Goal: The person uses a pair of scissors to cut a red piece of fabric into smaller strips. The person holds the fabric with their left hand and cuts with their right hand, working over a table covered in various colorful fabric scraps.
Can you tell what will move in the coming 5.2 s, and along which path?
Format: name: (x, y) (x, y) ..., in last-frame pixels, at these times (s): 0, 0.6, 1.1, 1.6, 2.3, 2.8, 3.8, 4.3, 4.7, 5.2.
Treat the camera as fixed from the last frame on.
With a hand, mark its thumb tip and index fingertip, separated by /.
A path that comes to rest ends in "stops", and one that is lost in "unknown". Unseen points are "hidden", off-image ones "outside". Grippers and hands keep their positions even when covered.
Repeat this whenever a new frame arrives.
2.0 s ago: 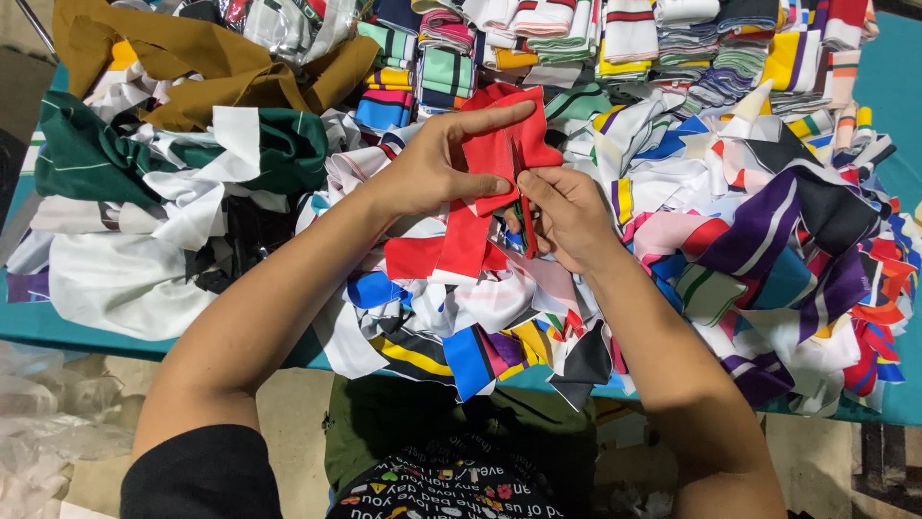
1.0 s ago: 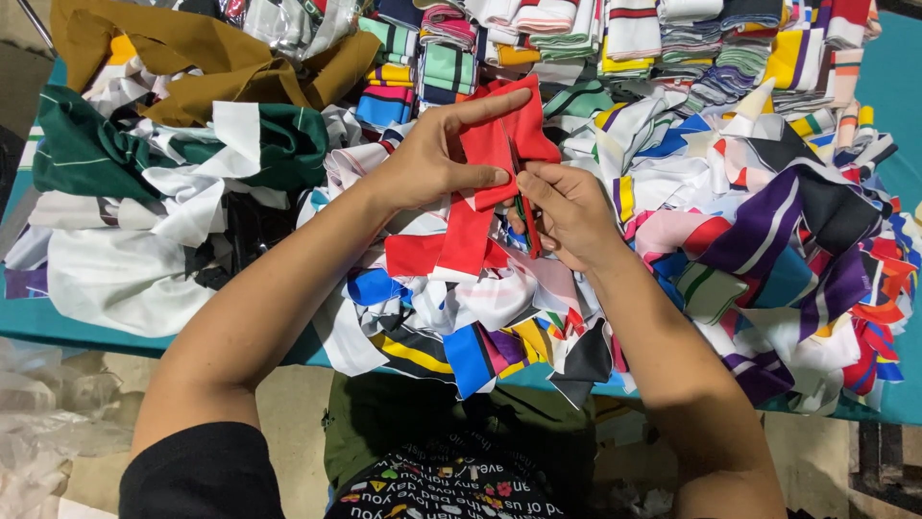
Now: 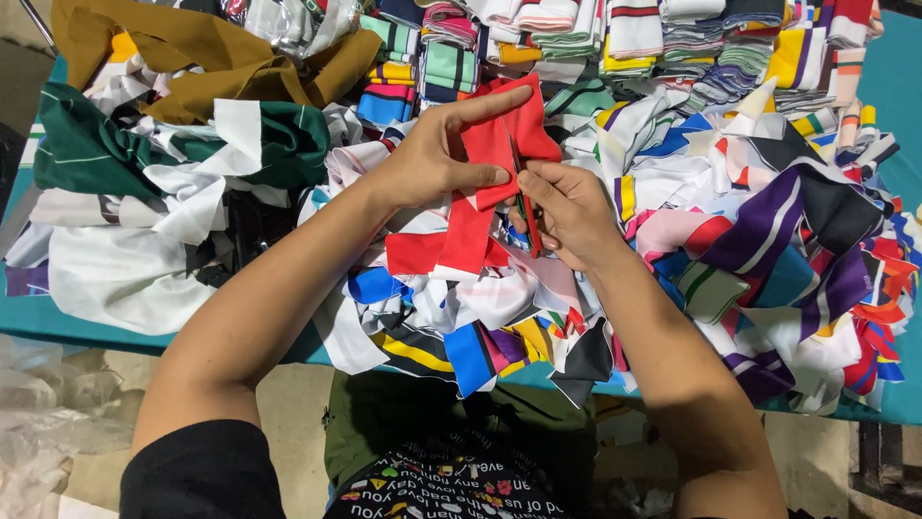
red fabric piece: (493, 147) (493, 147) (494, 150) (494, 148) (493, 148) (494, 155) (462, 143) stops
red and green scissors: (526, 200) (526, 200) (527, 199) (527, 200) (526, 199) (527, 198) (475, 174) (482, 189) stops
left hand: (510, 174)/(528, 90) (510, 173)/(530, 91) (511, 179)/(532, 96) (510, 176)/(530, 91) (509, 177)/(528, 91) (501, 125)/(529, 83) (446, 97)/(475, 77) (448, 112)/(482, 94) (448, 116)/(486, 89) (450, 112)/(490, 95)
right hand: (521, 176)/(502, 178) (522, 175)/(501, 179) (523, 172)/(506, 182) (522, 175)/(503, 182) (520, 174)/(504, 178) (522, 174)/(512, 187) (467, 146)/(454, 174) (487, 161)/(460, 164) (488, 160)/(460, 170) (491, 160)/(462, 174)

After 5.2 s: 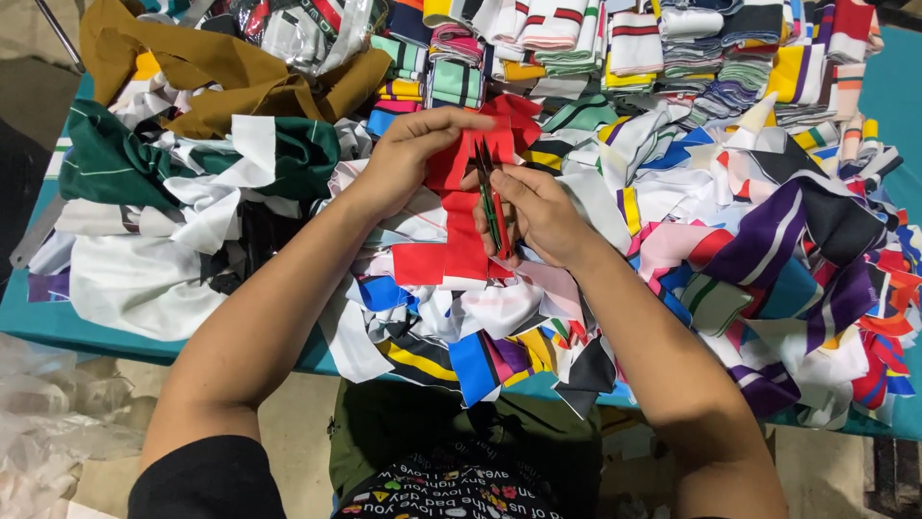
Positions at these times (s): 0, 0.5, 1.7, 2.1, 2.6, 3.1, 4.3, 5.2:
left hand: (455, 128)/(494, 111) (454, 137)/(486, 130) (468, 130)/(488, 96) (474, 157)/(484, 101) (485, 169)/(489, 95) (488, 179)/(498, 103) (479, 130)/(506, 103) (485, 151)/(503, 116)
right hand: (495, 174)/(467, 187) (492, 177)/(472, 201) (494, 180)/(469, 189) (497, 182)/(472, 192) (500, 184)/(486, 186) (499, 183)/(487, 190) (495, 176)/(478, 179) (495, 177)/(478, 176)

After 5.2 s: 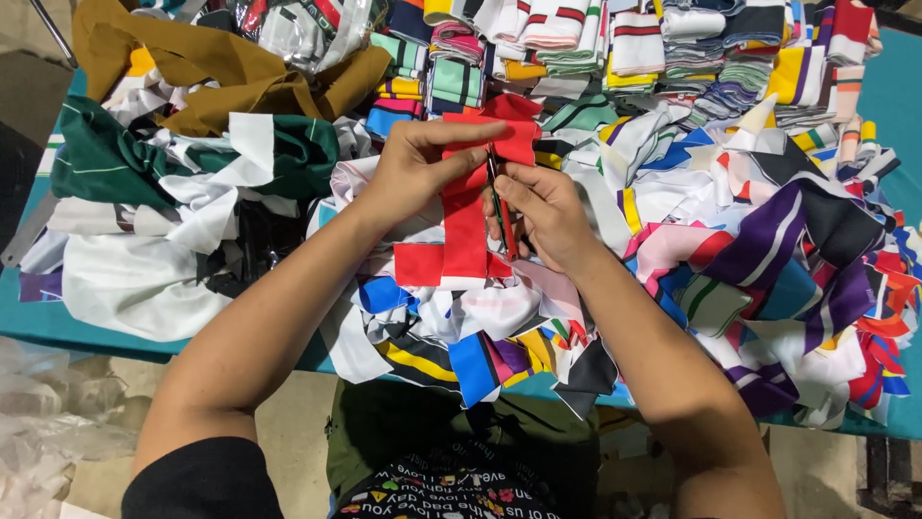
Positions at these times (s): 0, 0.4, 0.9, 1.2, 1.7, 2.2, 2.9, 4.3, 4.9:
left hand: (486, 150)/(506, 115) (482, 143)/(501, 118) (494, 158)/(502, 105) (487, 152)/(498, 104) (502, 133)/(518, 110) (502, 129)/(523, 116) (497, 158)/(510, 122) (490, 167)/(498, 97) (495, 183)/(501, 103)
right hand: (496, 176)/(478, 176) (494, 180)/(477, 179) (498, 175)/(482, 181) (502, 174)/(485, 181) (508, 166)/(493, 176) (511, 169)/(501, 183) (499, 175)/(485, 180) stops

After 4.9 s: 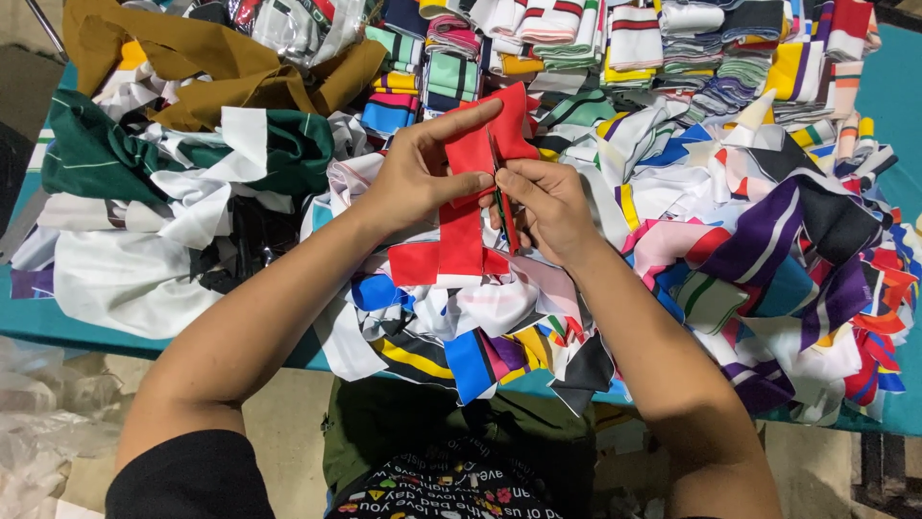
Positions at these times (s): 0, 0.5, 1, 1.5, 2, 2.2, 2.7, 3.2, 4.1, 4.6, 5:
red fabric piece: (477, 153) (478, 157) (502, 146) (490, 171) (497, 161) (499, 149) (546, 159) (519, 178) (491, 168) stops
red and green scissors: (503, 196) (503, 203) (528, 198) (531, 207) (562, 128) (582, 19) (577, 111) (641, 311) (529, 181) (510, 202) (503, 205)
blue, red and white fabric scrap: hidden hidden hidden hidden (585, 210) (602, 190) (639, 233) (633, 208) stops
blue, pink and black striped fabric scrap: hidden hidden hidden hidden (643, 333) (643, 333) (651, 322) (648, 281) (685, 291) stops
left hand: (493, 178)/(498, 97) (494, 172)/(500, 99) (500, 181)/(531, 128) (507, 80)/(532, 78) (517, 181)/(543, 170) (571, 229)/(575, 213) (617, 291)/(629, 262) (569, 159)/(566, 149) (487, 148)/(512, 129) (478, 140)/(515, 120) (492, 144)/(530, 123)
right hand: (499, 170)/(484, 176) (496, 170)/(489, 179) (539, 155)/(533, 164) (509, 170)/(511, 170) (580, 128)/(564, 151) (598, 9)/(564, 43) (555, 102)/(556, 113) (623, 324)/(635, 307) (532, 144)/(499, 146) (504, 169)/(487, 165) (501, 177)/(481, 178)

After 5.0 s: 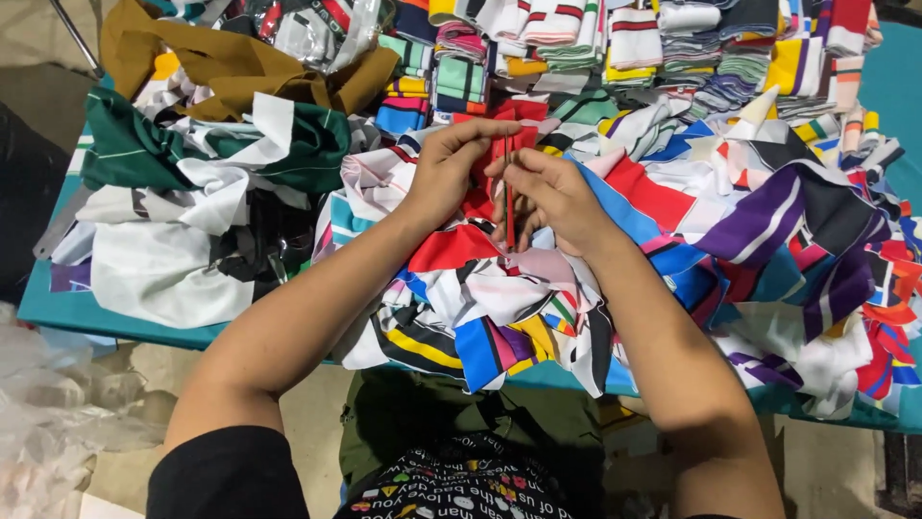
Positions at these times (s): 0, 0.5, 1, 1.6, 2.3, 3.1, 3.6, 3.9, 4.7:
red fabric piece: (496, 156) (504, 149) (496, 156) (494, 153) (495, 148) (498, 150) (497, 153) (498, 156) (461, 172)
red and green scissors: (509, 195) (508, 209) (520, 192) (520, 193) (525, 194) (528, 197) (527, 200) (526, 201) (539, 183)
left hand: (497, 136)/(533, 115) (486, 144)/(520, 106) (482, 133)/(512, 109) (481, 129)/(511, 105) (493, 135)/(500, 107) (507, 158)/(517, 108) (501, 161)/(517, 110) (490, 135)/(517, 112) (431, 162)/(462, 157)
right hand: (505, 168)/(488, 170) (480, 207)/(476, 179) (510, 172)/(492, 166) (514, 160)/(494, 184) (516, 161)/(493, 179) (513, 168)/(495, 188) (514, 170)/(496, 193) (511, 171)/(486, 192) (539, 152)/(513, 167)

